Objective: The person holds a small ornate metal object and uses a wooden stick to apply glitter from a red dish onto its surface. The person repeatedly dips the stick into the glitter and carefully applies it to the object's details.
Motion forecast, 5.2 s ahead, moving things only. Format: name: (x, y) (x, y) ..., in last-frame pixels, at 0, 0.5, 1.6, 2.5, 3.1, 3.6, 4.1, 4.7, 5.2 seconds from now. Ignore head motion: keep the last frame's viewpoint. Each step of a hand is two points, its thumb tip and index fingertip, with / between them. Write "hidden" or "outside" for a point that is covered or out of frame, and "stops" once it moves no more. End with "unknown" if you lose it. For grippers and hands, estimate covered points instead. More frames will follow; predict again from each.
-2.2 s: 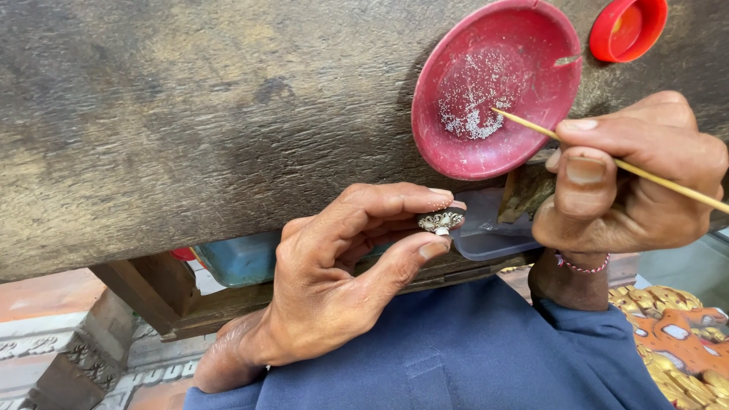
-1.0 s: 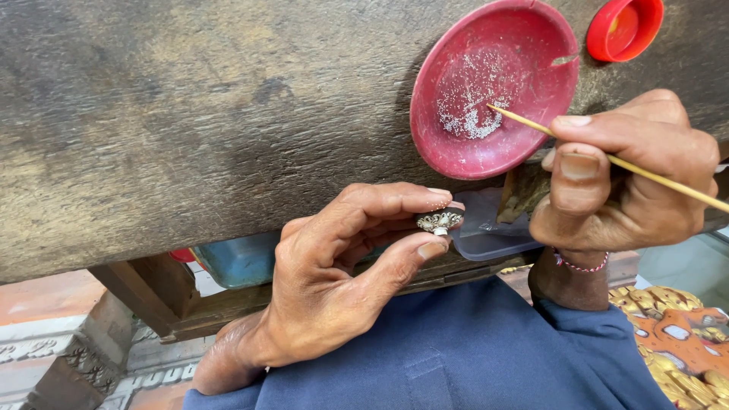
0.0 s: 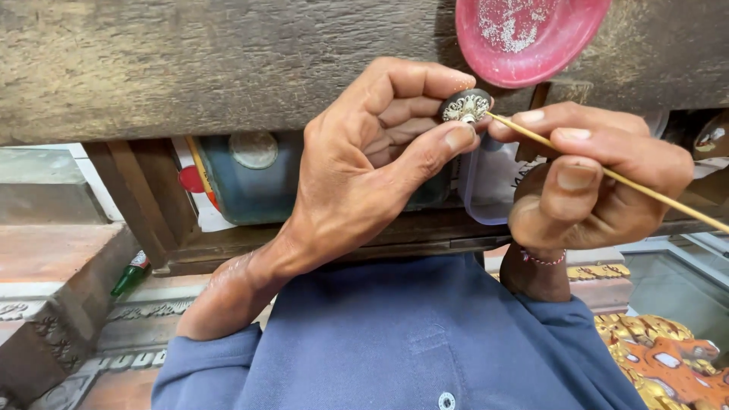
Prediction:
thin wooden stick: (613, 174) (603, 171) (601, 169) (598, 167) (596, 166) (591, 165) (593, 167) (591, 168) (599, 169)
right hand: (589, 151)/(584, 137) (575, 147)/(568, 135) (571, 148)/(566, 132) (573, 149)/(563, 137) (569, 145)/(563, 134) (566, 148)/(559, 140) (572, 151)/(560, 139) (570, 153)/(561, 140) (571, 148)/(560, 135)

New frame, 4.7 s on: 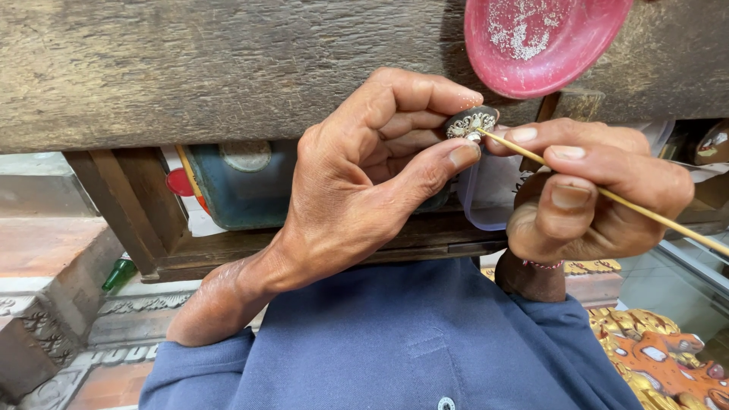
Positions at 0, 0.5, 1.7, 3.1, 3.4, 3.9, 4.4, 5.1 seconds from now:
thin wooden stick: (606, 194) (613, 194) hidden (624, 208) (615, 205) (609, 203) (608, 204) (621, 216)
right hand: (584, 178)/(573, 160) (585, 170)/(571, 154) (618, 402)/(549, 341) (580, 182)/(578, 160) (580, 182)/(571, 162) (572, 179)/(561, 159) (580, 182)/(565, 167) (596, 203)/(585, 174)

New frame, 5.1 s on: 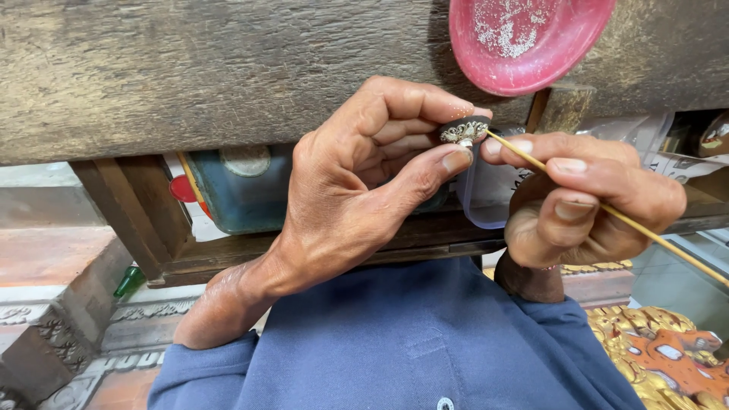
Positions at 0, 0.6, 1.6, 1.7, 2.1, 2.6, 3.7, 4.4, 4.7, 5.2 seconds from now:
ornate silver ornament on a dark round base: (464, 131) (483, 132) (496, 146) (494, 147) (489, 146) (491, 137) (474, 134) (469, 133) (462, 134) (469, 130)
thin wooden stick: (609, 210) (631, 213) (644, 216) (642, 213) (636, 208) (640, 214) (625, 224) (630, 217) (639, 208) outside
left hand: (462, 159)/(457, 112) (459, 149)/(474, 112) (479, 175)/(478, 113) (478, 177)/(477, 110) (481, 181)/(475, 114) (465, 151)/(494, 110) (474, 164)/(480, 106) (470, 159)/(471, 97) (464, 159)/(465, 107) (469, 158)/(474, 104)
right hand: (583, 197)/(573, 169) (600, 196)/(581, 160) (615, 195)/(599, 164) (614, 195)/(600, 162) (604, 190)/(591, 158) (614, 199)/(597, 162) (595, 212)/(585, 177) (608, 207)/(596, 171) (612, 193)/(600, 156) (647, 138)/(706, 70)

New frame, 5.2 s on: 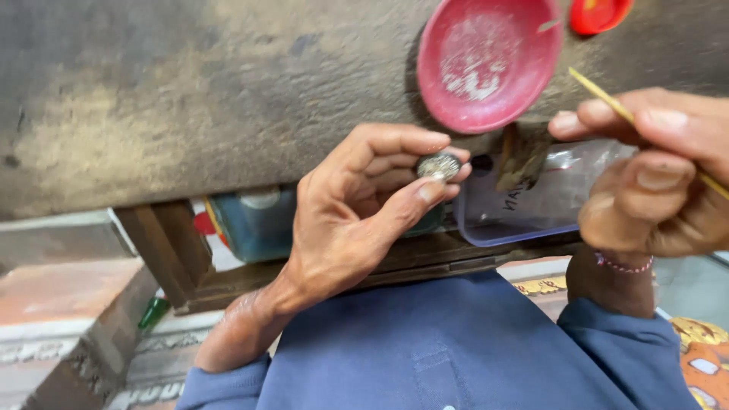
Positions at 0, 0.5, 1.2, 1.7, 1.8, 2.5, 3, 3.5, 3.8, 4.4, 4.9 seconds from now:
ornate silver ornament on a dark round base: (437, 167) (447, 155) (453, 156) (452, 151) (448, 152) (439, 154) (433, 152) (431, 150) (435, 149) stops
thin wooden stick: (689, 167) outside outside (727, 46) (709, 73) (642, 171) (549, 138) (630, 149) (613, 129) (622, 141) (624, 152)
left hand: (439, 190)/(440, 146) (448, 185)/(447, 136) (450, 184)/(446, 142) (452, 177)/(444, 137) (451, 178)/(441, 139) (445, 178)/(435, 141) (439, 176)/(431, 139) (438, 172)/(427, 135) (441, 172)/(430, 134) (448, 174)/(434, 137) (445, 178)/(429, 139)
right hand: (610, 159)/(648, 100) outside/(707, 12) (690, 18)/(672, 11) (706, 23)/(674, 17) (631, 87)/(651, 25) (595, 107)/(577, 76) (533, 99)/(511, 71) (634, 114)/(624, 53) (596, 105)/(595, 56) (613, 139)/(594, 75) (610, 141)/(603, 105)

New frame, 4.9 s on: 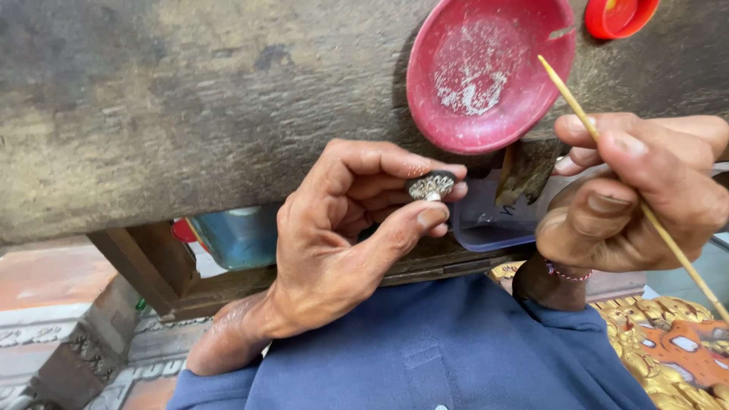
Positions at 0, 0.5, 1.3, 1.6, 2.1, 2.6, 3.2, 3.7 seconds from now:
thin wooden stick: (640, 199) (576, 284) (568, 273) (563, 271) (562, 275) (565, 280) (572, 283) (655, 196)
right hand: (626, 186)/(620, 139) (546, 274)/(551, 243) (537, 264)/(539, 230) (534, 259)/(539, 232) (530, 254)/(536, 236) (528, 253)/(535, 238) (534, 254)/(537, 240) (605, 164)/(558, 149)

